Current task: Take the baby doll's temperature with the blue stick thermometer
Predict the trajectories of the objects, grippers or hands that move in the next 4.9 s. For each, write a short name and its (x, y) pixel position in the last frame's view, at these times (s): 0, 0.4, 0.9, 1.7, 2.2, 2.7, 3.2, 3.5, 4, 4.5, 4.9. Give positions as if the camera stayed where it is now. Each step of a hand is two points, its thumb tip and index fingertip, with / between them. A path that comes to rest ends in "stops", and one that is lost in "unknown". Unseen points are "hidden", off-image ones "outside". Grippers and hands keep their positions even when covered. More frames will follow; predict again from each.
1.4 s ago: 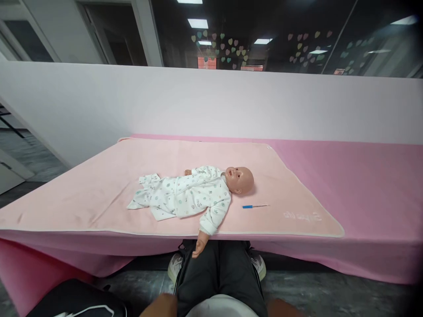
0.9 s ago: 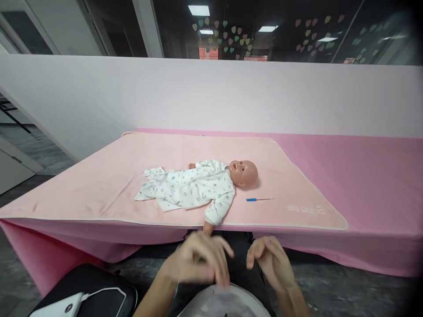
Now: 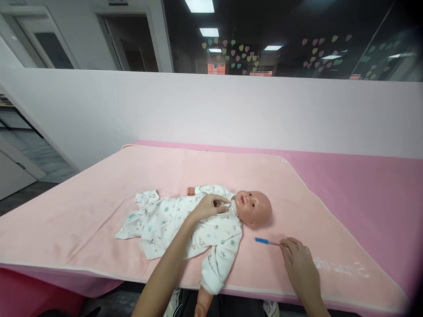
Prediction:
blue stick thermometer: (272, 243) (245, 216) hidden hidden hidden hidden hidden hidden hidden hidden hidden
left hand: (230, 210)/(230, 204) (210, 186)/(210, 184) (214, 197)/(214, 183) (183, 213)/(190, 200) (220, 195)/(223, 184) (223, 192)/(212, 194) stops
right hand: (284, 247)/(281, 244) (259, 225)/(255, 223) (218, 190)/(216, 189) (235, 206)/(228, 206) (256, 186)/(253, 186) (261, 189)/(254, 192) stops

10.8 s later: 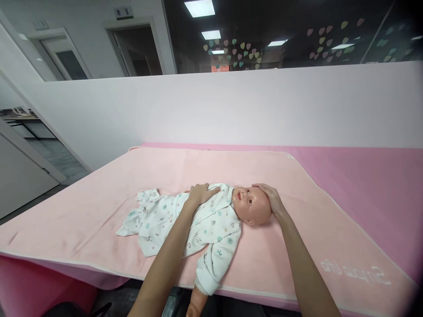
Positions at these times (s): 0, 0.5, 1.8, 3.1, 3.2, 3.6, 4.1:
left hand: (219, 188)/(210, 191) (220, 188)/(210, 190) (220, 188)/(210, 191) (220, 185)/(218, 178) (221, 183)/(222, 178) (232, 205)/(231, 199) (214, 182)/(216, 180)
right hand: (259, 185)/(254, 187) (258, 186)/(253, 188) (259, 185)/(254, 189) (262, 185)/(255, 186) (260, 186)/(252, 189) (260, 185)/(254, 188) (220, 193)/(219, 191)

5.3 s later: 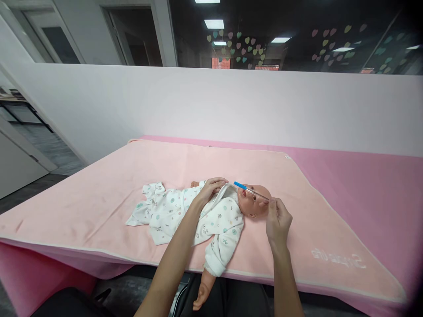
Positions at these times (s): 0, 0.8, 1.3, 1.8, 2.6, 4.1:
blue stick thermometer: (252, 191) (256, 196) (247, 196) (252, 197) (265, 239) (267, 240)
left hand: (226, 183)/(227, 183) (227, 184)/(228, 184) (227, 184)/(229, 185) (228, 185)/(228, 186) (228, 188)/(231, 188) (229, 199)/(232, 193)
right hand: (272, 200)/(263, 204) (277, 203)/(268, 211) (266, 200)/(258, 207) (272, 204)/(265, 209) (280, 242)/(279, 243) (230, 204)/(230, 196)

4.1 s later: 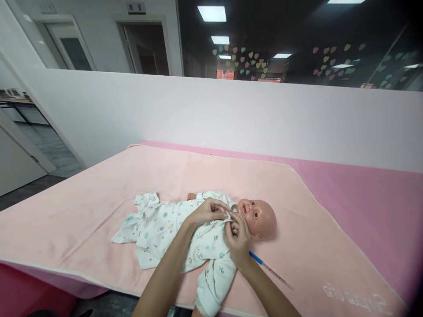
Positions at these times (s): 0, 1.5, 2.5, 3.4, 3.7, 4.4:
left hand: (228, 217)/(232, 210) (229, 219)/(232, 210) (229, 218)/(233, 209) (228, 230)/(232, 213) (209, 238)/(211, 230) (203, 229)/(204, 222)
right hand: (230, 223)/(230, 214) (231, 224)/(231, 220) (230, 224)/(232, 217) (231, 223)/(231, 218) (232, 223)/(232, 217) (224, 227)/(219, 215)

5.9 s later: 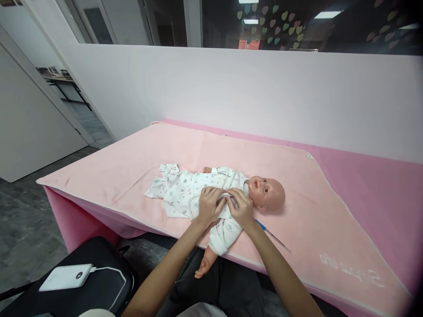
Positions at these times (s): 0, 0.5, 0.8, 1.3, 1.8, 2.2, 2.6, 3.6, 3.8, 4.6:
left hand: (224, 197)/(226, 194) (225, 197)/(228, 191) (225, 197)/(226, 193) (223, 197)/(225, 195) (223, 200)/(227, 197) (222, 196)/(224, 197) (224, 197)/(227, 193) (209, 202)/(210, 198) stops
right hand: (229, 198)/(225, 192) (231, 196)/(227, 189) (231, 196)/(228, 191) (231, 196)/(228, 193) (231, 195)/(229, 193) (231, 195)/(229, 193) (232, 195)/(230, 193) (211, 196)/(207, 193) (214, 198)/(210, 195) (213, 196)/(209, 196)

